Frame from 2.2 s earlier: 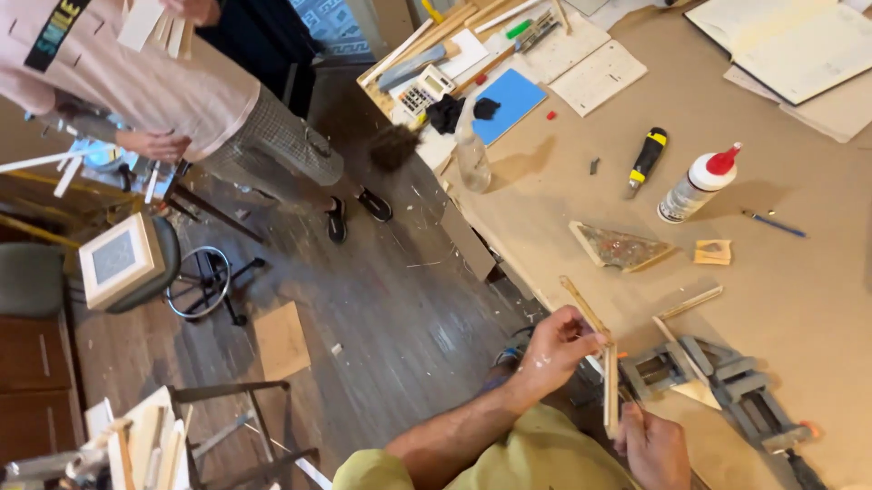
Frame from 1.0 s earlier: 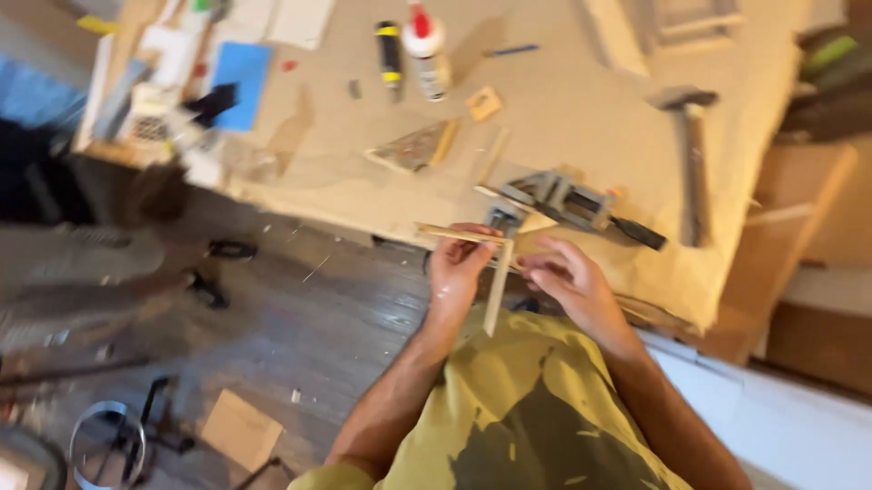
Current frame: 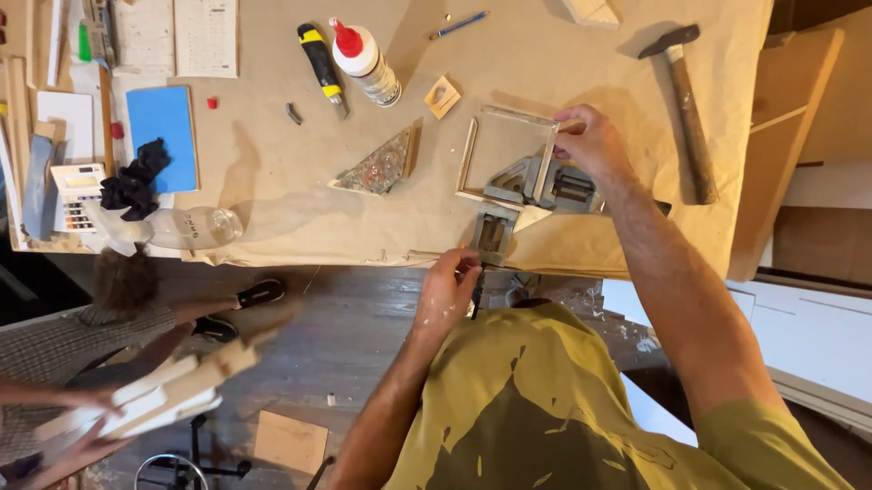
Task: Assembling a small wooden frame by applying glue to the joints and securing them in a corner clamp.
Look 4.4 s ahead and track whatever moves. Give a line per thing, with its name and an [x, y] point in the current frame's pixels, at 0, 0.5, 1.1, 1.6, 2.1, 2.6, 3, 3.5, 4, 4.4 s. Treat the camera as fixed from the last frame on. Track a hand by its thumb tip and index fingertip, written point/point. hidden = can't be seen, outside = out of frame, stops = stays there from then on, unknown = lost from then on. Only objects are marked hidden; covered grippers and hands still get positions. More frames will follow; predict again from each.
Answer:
L-shaped wooden frame half: [462, 189] [462, 189] [462, 189] [462, 189] [462, 178] [458, 195] [465, 141] [466, 143] [461, 144] [458, 140]
left hand: [480, 270]/[477, 255] [484, 267]/[480, 248] [492, 275]/[483, 255] [476, 227]/[470, 211] [471, 211]/[462, 199] [445, 181]/[445, 166] [476, 205]/[502, 191] [463, 210]/[500, 196] [473, 205]/[485, 188] [473, 205]/[485, 190]
right hand: [558, 141]/[557, 119] [549, 143]/[557, 128] [544, 147]/[547, 129] [563, 190]/[567, 182] [520, 298]/[524, 294] [501, 291]/[508, 289] [478, 299]/[496, 292] [477, 301]/[494, 295] stops

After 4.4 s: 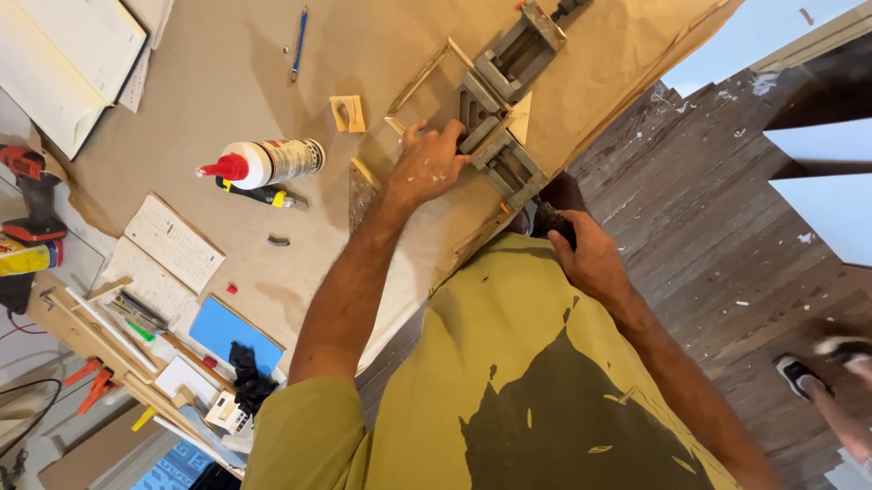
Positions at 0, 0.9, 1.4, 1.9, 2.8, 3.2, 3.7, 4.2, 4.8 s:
L-shaped wooden frame half: [450, 45] [450, 45] [472, 65] [474, 67] [478, 72] [479, 78] [476, 80] [478, 79] [478, 72]
L-shaped wooden frame half: [396, 128] [400, 120] [447, 159] stops
left hand: [466, 161]/[462, 138] [460, 157]/[460, 132] [460, 63]/[474, 62] [466, 67]/[474, 68] [476, 74]/[477, 70] stops
right hand: [551, 233]/[563, 214] [577, 208]/[560, 202] [569, 14]/outside [595, 10]/outside [597, 12]/outside [595, 10]/outside outside [581, 12]/outside [578, 7]/outside

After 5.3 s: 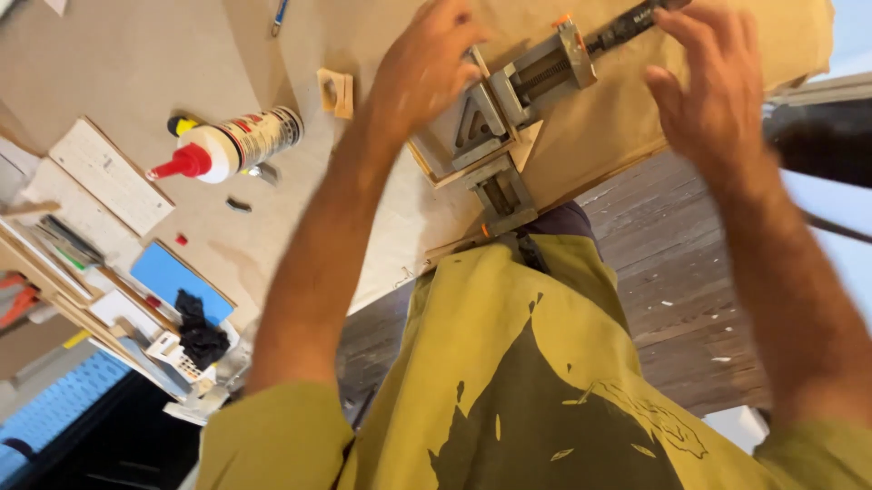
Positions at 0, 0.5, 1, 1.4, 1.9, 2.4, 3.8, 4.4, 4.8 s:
L-shaped wooden frame half: [436, 182] [410, 150] [408, 152] [408, 150] [405, 150] [403, 147] [442, 175] stops
left hand: [468, 67]/[478, 50] [448, 168]/[446, 174] [448, 172]/[448, 185] [448, 167]/[444, 182] [452, 174]/[443, 186] [447, 172]/[441, 185] [418, 193]/[416, 185] [572, 228]/[566, 222] [551, 250]/[541, 240]
right hand: [652, 81]/[658, 33] [538, 233]/[513, 240] [523, 236]/[514, 243] [524, 236]/[520, 244] [535, 233]/[524, 262] [534, 227]/[516, 256] [588, 146]/[594, 157] [606, 29]/outside [632, 68]/[639, 36]

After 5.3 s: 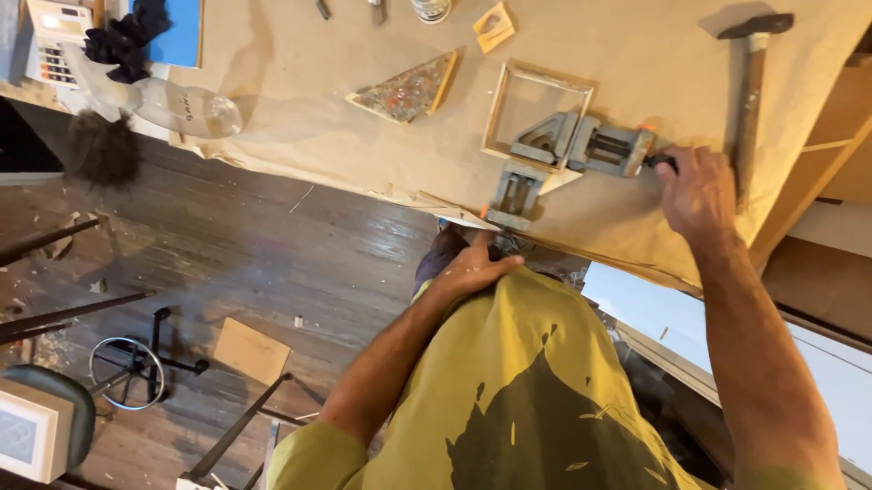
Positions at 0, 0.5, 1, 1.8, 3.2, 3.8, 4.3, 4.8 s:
gray metal corner clamp: [559, 147] [575, 140] stops
wooden-handled hammer: [751, 98] [751, 98] [751, 98] [751, 98] [751, 98] [751, 98] [751, 98] [746, 134]
small curved strip of metal staples: [323, 8] [323, 8] [333, 44] [339, 50] stops
left hand: [519, 260]/[497, 235] [323, 49]/[315, 44] [346, 51]/[340, 40] [410, 127]/[411, 114] [549, 190]/[549, 192] [550, 167]/[550, 169] [550, 168]/[556, 168] [553, 167]/[558, 168]
right hand: [664, 169]/[673, 152] [621, 195]/[601, 220] [497, 176]/[498, 190] [497, 20]/[500, 26] [595, 256]/[594, 246] [609, 255]/[615, 246] [688, 200]/[689, 195] [751, 139]/[759, 137]

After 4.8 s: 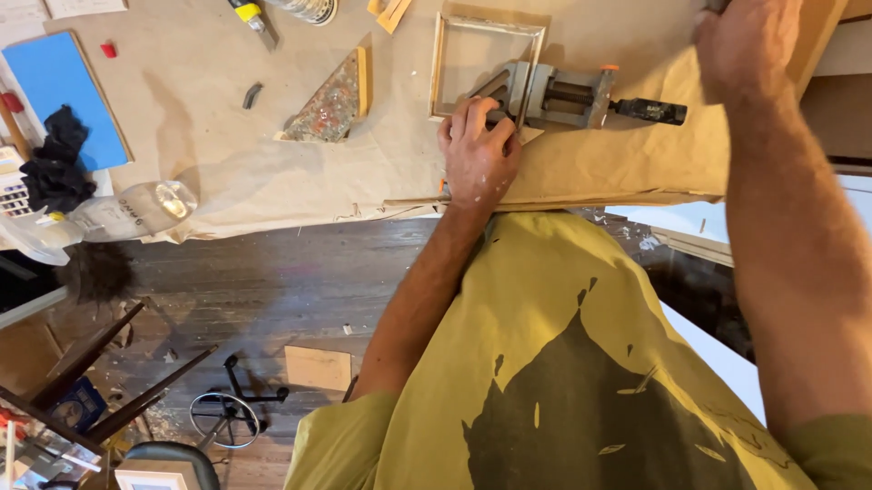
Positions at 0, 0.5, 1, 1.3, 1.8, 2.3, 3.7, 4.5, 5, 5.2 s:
gray metal corner clamp: [526, 95] [526, 95] [526, 95] [526, 95] [526, 95] [507, 105] stops
wooden-handled hammer: [714, 11] [685, 82] [559, 164] [560, 166] [569, 163] [620, 171] [566, 163] [573, 165] [558, 165] [590, 153]
left hand: [504, 137]/[508, 137] [499, 139]/[504, 138] [503, 143]/[505, 134] [504, 144]/[504, 133] [501, 138]/[502, 136] [463, 219]/[444, 216] [472, 207]/[462, 196] stops
right hand: [723, 12]/[733, 6] [662, 142]/[648, 135] [581, 210]/[577, 164] [577, 212]/[572, 167] [582, 213]/[589, 162] [623, 238]/[640, 210] [604, 223]/[600, 192] [620, 221]/[612, 194] [608, 222]/[596, 196] [629, 205]/[621, 180]

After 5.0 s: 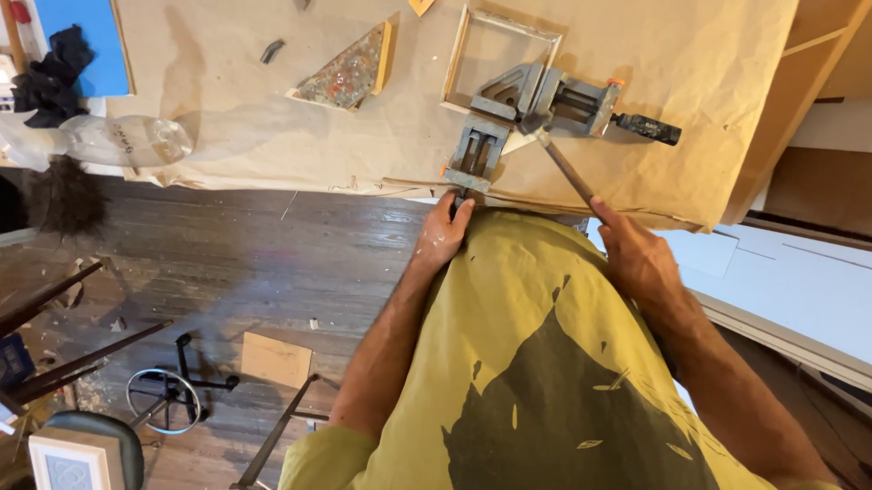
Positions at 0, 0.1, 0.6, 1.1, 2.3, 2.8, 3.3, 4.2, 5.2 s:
L-shaped wooden frame half: [555, 39] [555, 39] [555, 39] [555, 39] [555, 39] [561, 82] [564, 76] [576, 88] [576, 88]
gray metal corner clamp: [520, 101] [519, 101] [517, 107] [514, 133] [514, 127] [514, 127] [514, 127] [521, 123] [516, 134]
wooden-handled hammer: [564, 163] [595, 157] [696, 76] stops
left hand: [471, 200]/[461, 193] [471, 199]/[459, 194] [462, 204]/[449, 199] [450, 231]/[440, 225] [491, 166]/[455, 128] [449, 97]/[455, 96] [448, 96]/[457, 91] [484, 171]/[450, 134] [440, 191]/[412, 173]
right hand: [602, 226]/[594, 199] [624, 213]/[620, 188] [629, 152]/[640, 136] [612, 182]/[621, 177] [527, 158]/[566, 111] [564, 84]/[560, 77] [566, 75]/[561, 78] [551, 169]/[587, 127] [567, 190]/[614, 149]

